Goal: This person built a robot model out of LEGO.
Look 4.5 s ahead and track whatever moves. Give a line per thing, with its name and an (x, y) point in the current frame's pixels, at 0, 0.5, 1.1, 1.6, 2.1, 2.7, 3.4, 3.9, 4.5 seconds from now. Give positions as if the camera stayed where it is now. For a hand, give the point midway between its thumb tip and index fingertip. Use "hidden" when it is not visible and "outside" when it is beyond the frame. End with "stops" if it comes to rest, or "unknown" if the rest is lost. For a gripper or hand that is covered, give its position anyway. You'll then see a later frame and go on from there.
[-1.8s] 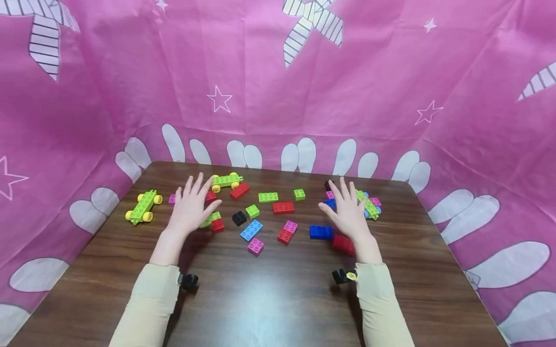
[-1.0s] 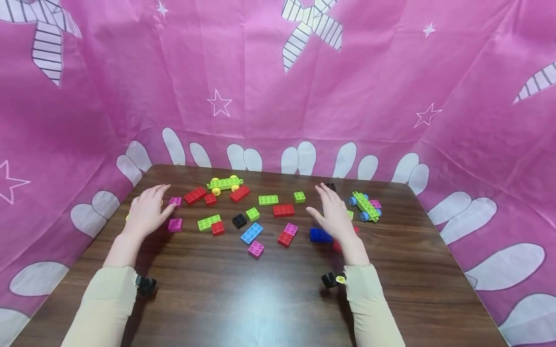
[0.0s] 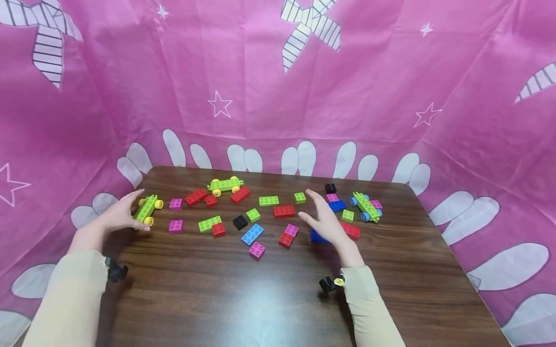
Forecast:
lime green car base with yellow wheels: (147, 209) (147, 209) (148, 208) (150, 208) (148, 206) (167, 198) (225, 196) (264, 214) (281, 234)
left hand: (147, 209) (148, 214) (150, 213) (151, 213) (151, 211) (170, 202) (230, 199) (270, 218) (287, 237)

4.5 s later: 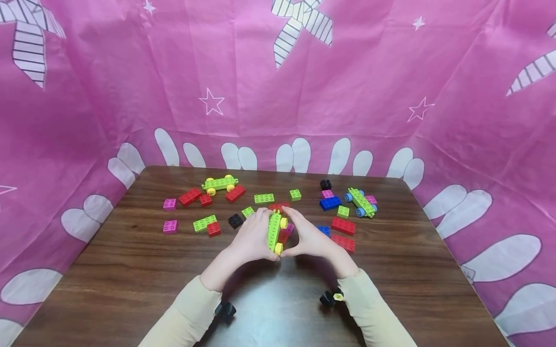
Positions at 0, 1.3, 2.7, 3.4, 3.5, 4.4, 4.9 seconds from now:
lime green car base with yellow wheels: (275, 232) (284, 264) (284, 272) stops
left hand: (282, 235) (292, 270) (292, 275) (286, 269) stops
right hand: (286, 231) (288, 262) (292, 260) (292, 260) (291, 262) (291, 273) (291, 271)

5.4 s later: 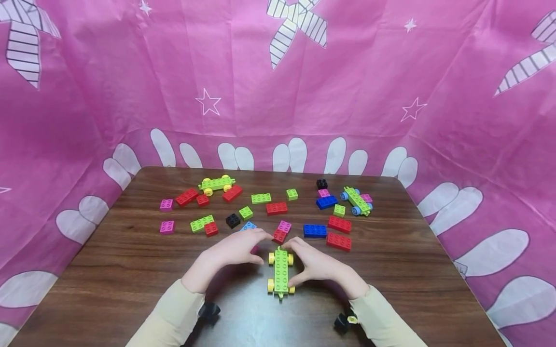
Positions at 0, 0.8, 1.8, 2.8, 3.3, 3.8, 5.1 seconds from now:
pink 2x2 brick: (250, 245) (250, 248) (263, 248) (280, 258) stops
left hand: (273, 254) (257, 252) (270, 252) (287, 263) stops

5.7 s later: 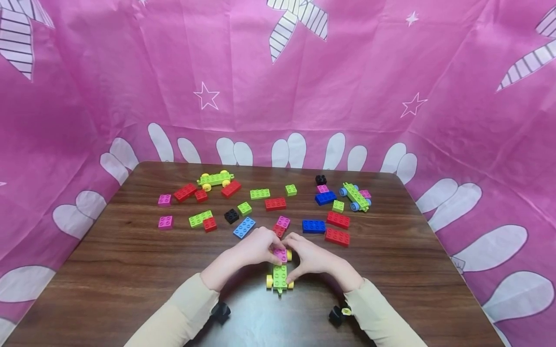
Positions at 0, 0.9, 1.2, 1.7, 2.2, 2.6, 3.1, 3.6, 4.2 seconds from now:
left hand: (290, 261) (289, 261) (289, 261) (289, 262) (289, 262) (289, 261) (277, 249) (233, 216) (200, 211)

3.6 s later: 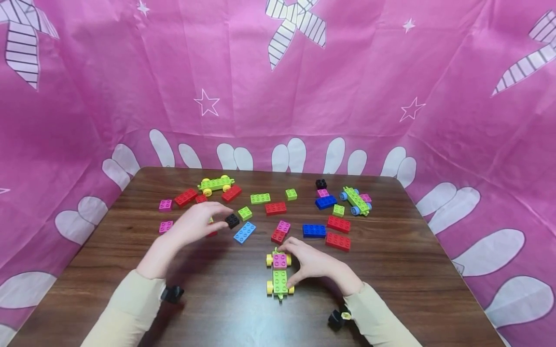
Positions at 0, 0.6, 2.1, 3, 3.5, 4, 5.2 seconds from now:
lime green 2x4 brick: (201, 224) (201, 224) (201, 222) (201, 222) (202, 222) (201, 215) (263, 237)
left hand: (233, 221) (201, 216) (203, 222) (204, 223) (205, 225) (204, 217) (271, 241)

